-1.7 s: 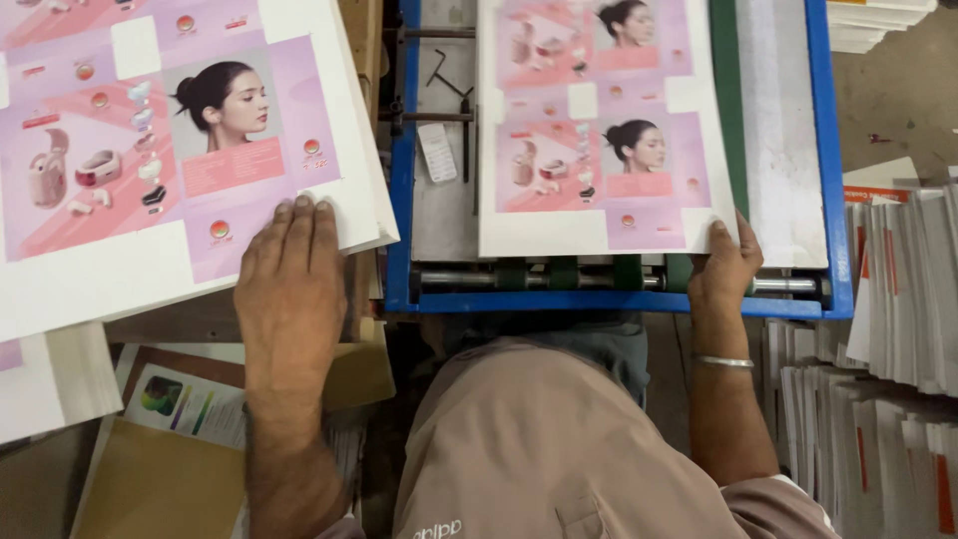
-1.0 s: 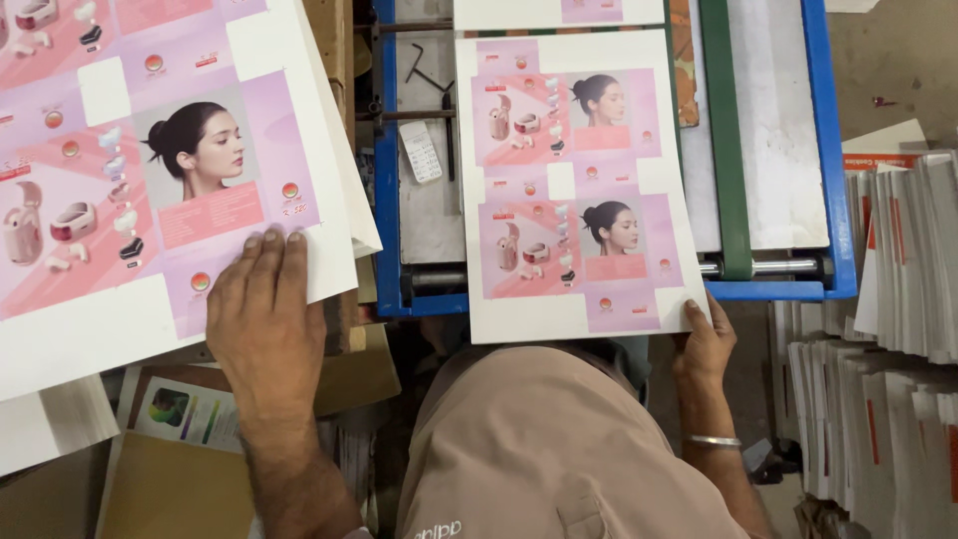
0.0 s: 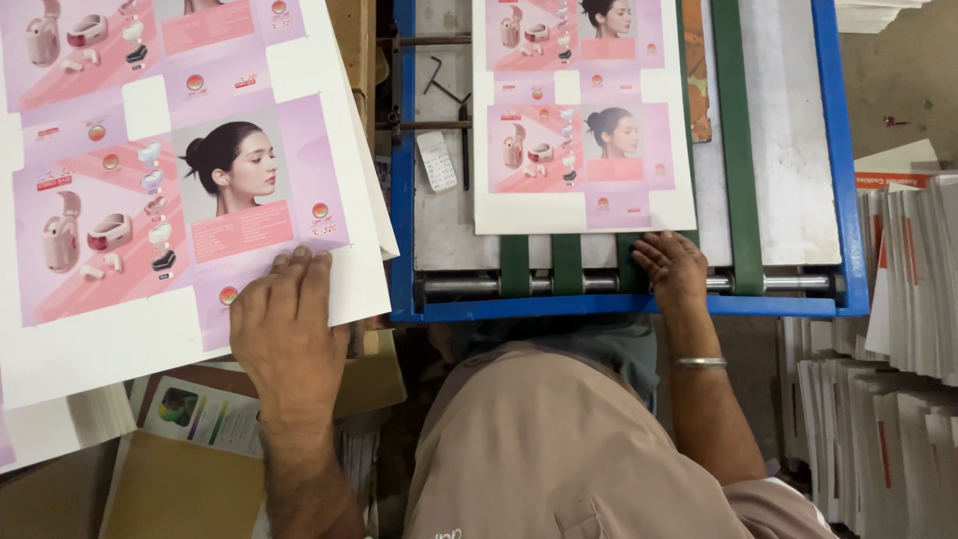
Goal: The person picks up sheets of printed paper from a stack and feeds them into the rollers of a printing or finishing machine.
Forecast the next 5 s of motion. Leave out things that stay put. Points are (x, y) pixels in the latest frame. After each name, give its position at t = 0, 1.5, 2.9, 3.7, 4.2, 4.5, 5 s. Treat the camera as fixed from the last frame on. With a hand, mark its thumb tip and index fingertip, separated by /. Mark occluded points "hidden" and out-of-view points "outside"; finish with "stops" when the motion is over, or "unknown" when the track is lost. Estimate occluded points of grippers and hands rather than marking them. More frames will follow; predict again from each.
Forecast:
pink printed sheet: (579, 87) (484, 52) hidden hidden hidden hidden hidden
pink printed sheet: (157, 111) (609, 139) (579, 86) (595, 44) stops
pink printed sheet: hidden (158, 107) (158, 103) (331, 111) (572, 118) (608, 149) (582, 170)
pink printed sheet: hidden hidden hidden (81, 129) (81, 129) (162, 96) (172, 89)
left hand: (330, 295)/(324, 258) (340, 260)/(335, 234) (331, 293)/(325, 247) (507, 324)/(477, 257) (319, 262)/(313, 224) (341, 265)/(321, 226) (318, 249)/(313, 232)
right hand: (669, 231)/(661, 231) (709, 251)/(721, 235) (676, 223)/(666, 225) (558, 240)/(543, 221) (705, 224)/(719, 206) (709, 273)/(717, 259) (683, 295)/(689, 281)

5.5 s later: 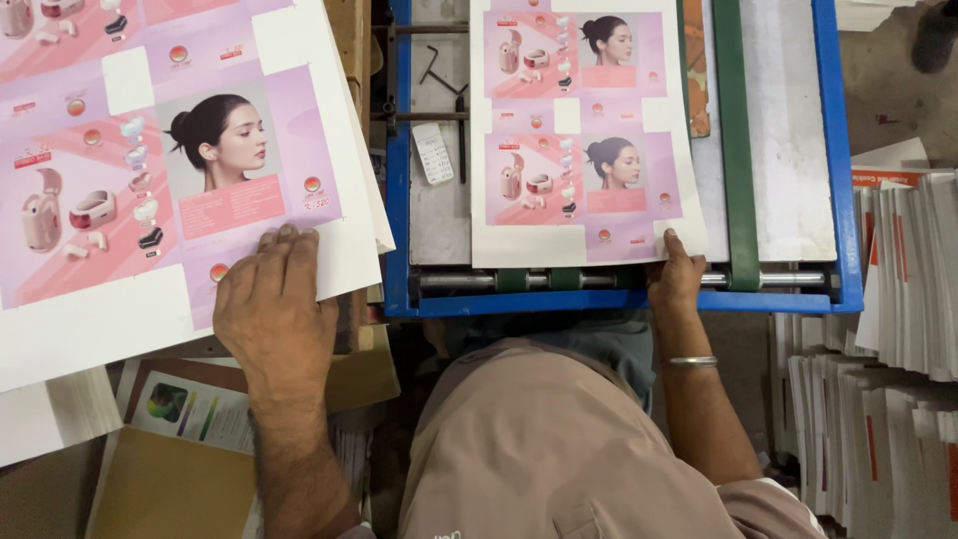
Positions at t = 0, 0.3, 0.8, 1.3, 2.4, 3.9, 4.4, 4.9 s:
pink printed sheet: (579, 115) (574, 86) (582, 49) (582, 49) (582, 49) hidden hidden hidden
pink printed sheet: (144, 87) (135, 91) (227, 108) (480, 88) (582, 179) (591, 28) stops
pink printed sheet: hidden hidden (12, 143) (12, 143) (148, 81) (131, 90) (397, 86) (610, 123)
left hand: (314, 262)/(307, 234) (316, 279)/(305, 236) (433, 282)/(426, 226) (378, 262)/(323, 198) (314, 254)/(301, 233) (284, 264)/(275, 216) (445, 307)/(402, 245) (329, 256)/(300, 218)
right hand: (672, 234)/(681, 238) (670, 236)/(661, 233) (554, 290)/(534, 254) (653, 210)/(657, 185) (672, 310)/(681, 295) (575, 254)/(558, 235) (601, 219)/(597, 192) (701, 244)/(716, 228)

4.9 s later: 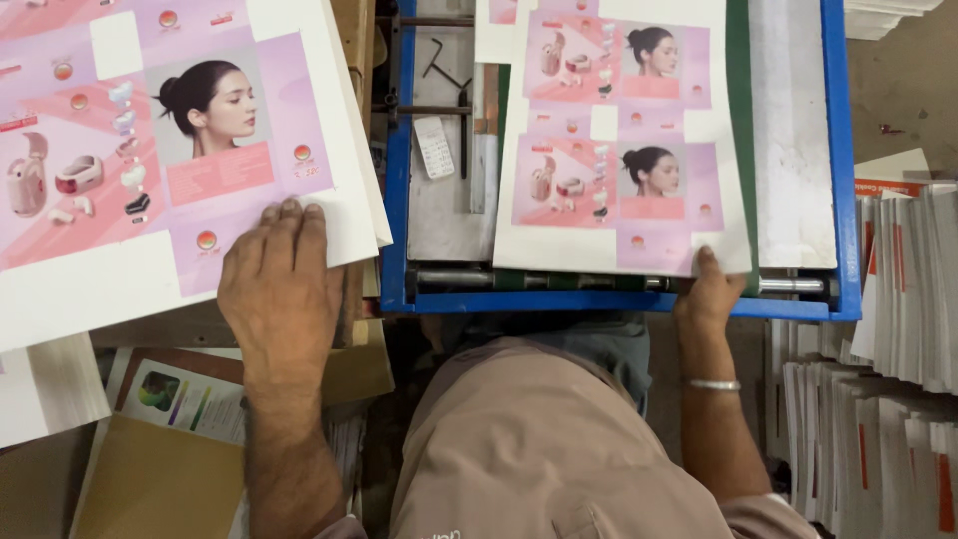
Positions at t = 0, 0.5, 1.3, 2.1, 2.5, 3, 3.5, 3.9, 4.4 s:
pink printed sheet: (618, 123) (584, 165) (579, 80) (620, 30) (620, 30) (620, 30) hidden hidden hidden
pink printed sheet: (135, 66) (166, 55) (130, 63) (346, 79) (581, 90) (597, 157) (583, 147) (583, 99) (578, 53)
pink printed sheet: hidden hidden hidden (65, 81) (65, 81) (155, 55) (179, 45) (163, 50) (150, 58)
left hand: (338, 249)/(311, 211) (326, 243)/(312, 222) (330, 267)/(310, 227) (512, 322)/(486, 250) (332, 245)/(298, 187) (338, 254)/(315, 207) (333, 263)/(325, 222) (340, 261)/(328, 224) (293, 268)/(282, 222)
right hand: (705, 247)/(720, 230) (672, 294)/(680, 280) (663, 233)/(653, 232) (563, 230)/(549, 205) (696, 209)/(710, 191) (688, 292)/(698, 276) (672, 281)/(680, 266) (664, 227)/(669, 223) (647, 241)/(646, 233)

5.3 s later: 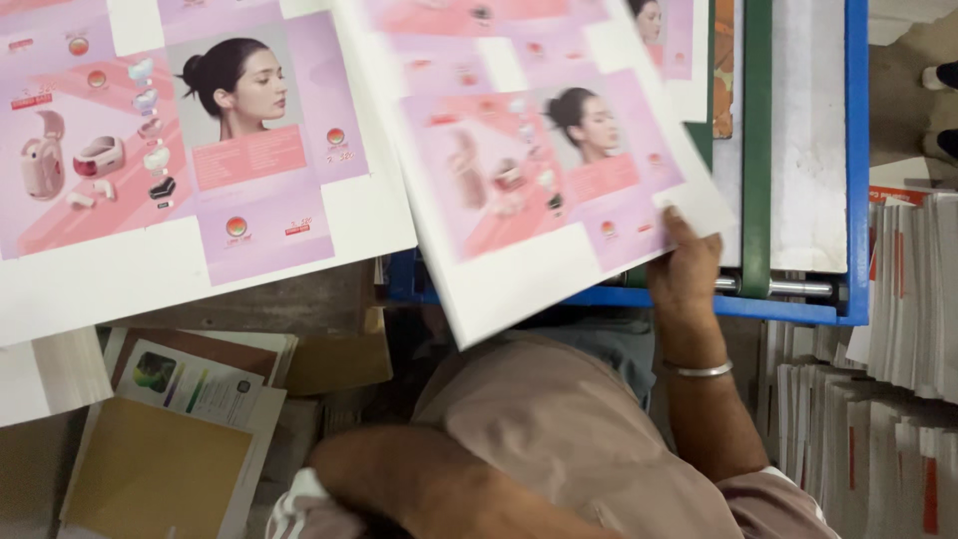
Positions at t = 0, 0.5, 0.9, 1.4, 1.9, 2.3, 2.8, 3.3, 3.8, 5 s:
pink printed sheet: (516, 72) (637, 127) (611, 167) (612, 115) (607, 62) (603, 31) (603, 31) (603, 31) hidden hidden
pink printed sheet: (153, 48) (153, 48) (153, 48) (185, 41) (167, 35) (141, 59) (448, 57) (624, 95) (613, 159) (571, 155)
pink printed sheet: hidden hidden hidden hidden hidden hidden (144, 57) (144, 57) (162, 21) (275, 83)
left hand: (541, 366)/(557, 316) (629, 435)/(658, 420) (450, 280)/(434, 246) (332, 252)/(329, 222) (330, 283)/(321, 227) (309, 251)/(292, 196) (464, 284)/(432, 226) (352, 227)/(331, 187) (315, 201)/(312, 181) (465, 228)/(447, 166)
right hand: (671, 211)/(682, 186) (711, 256)/(726, 241) (685, 303)/(696, 289) (677, 244)/(692, 233) (674, 226)/(665, 224) (610, 228)/(594, 215) (642, 202)/(647, 179) (715, 227)/(726, 210) (696, 302)/(707, 285) (584, 247)/(562, 221)

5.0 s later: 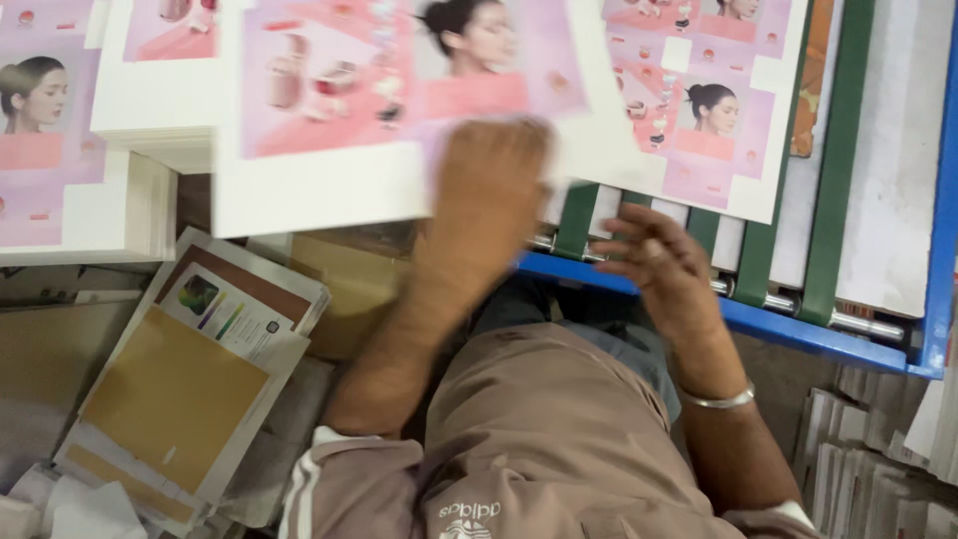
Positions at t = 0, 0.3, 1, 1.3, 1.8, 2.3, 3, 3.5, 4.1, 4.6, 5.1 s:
pink printed sheet: (412, 30) (539, 27) (709, 128) (690, 163) (681, 170) (693, 119) (736, 22) (736, 22) (736, 22) (736, 22) hidden
pink printed sheet: (162, 37) (162, 37) outside outside outside outside outside (489, 10) (701, 125) (669, 186) (676, 137)
left hand: (543, 199)/(538, 136) (583, 257)/(575, 179) (407, 138)/(412, 115) (399, 156)/(394, 111) (391, 150)/(391, 128) (386, 152)/(385, 132) (354, 155)/(362, 99) (583, 303)/(578, 217) (403, 166)/(386, 112) (393, 168)/(388, 123) (397, 167)/(389, 128)
right hand: (649, 242)/(631, 216) (676, 212)/(681, 181) (775, 272)/(791, 254) (743, 322)/(758, 305) (730, 332)/(738, 318) (732, 267)/(731, 259) (691, 252)/(679, 237) (647, 218)/(647, 189) (772, 268)/(789, 255) (729, 347)/(737, 336) (746, 283)/(754, 279)

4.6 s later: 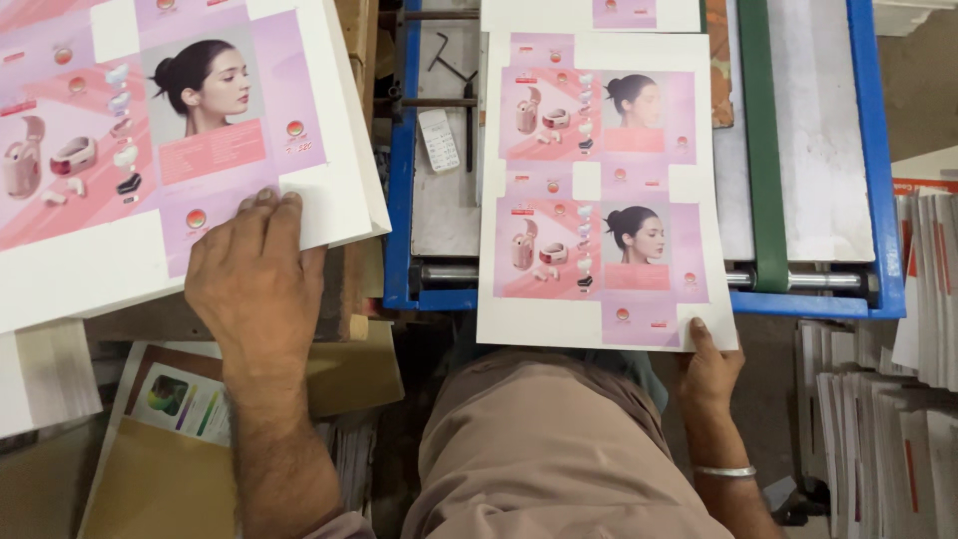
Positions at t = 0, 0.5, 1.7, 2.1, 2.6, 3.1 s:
pink printed sheet: (600, 181) (596, 132) (559, 31) stops
pink printed sheet: (138, 54) (143, 53) (174, 107) (425, 56) (622, 113) (601, 167)
pink printed sheet: hidden hidden (82, 95) (82, 95) (82, 95) (138, 63)
left hand: (312, 240)/(292, 200) (314, 240)/(292, 207) (408, 237)/(398, 211) (450, 292)/(418, 233) (313, 211)/(283, 168) (318, 241)/(313, 223)
right hand: (695, 319)/(701, 306) (697, 254)/(705, 247) (578, 254)/(547, 225) (616, 200)/(622, 166) (715, 241)/(727, 221) (694, 306)/(704, 289)

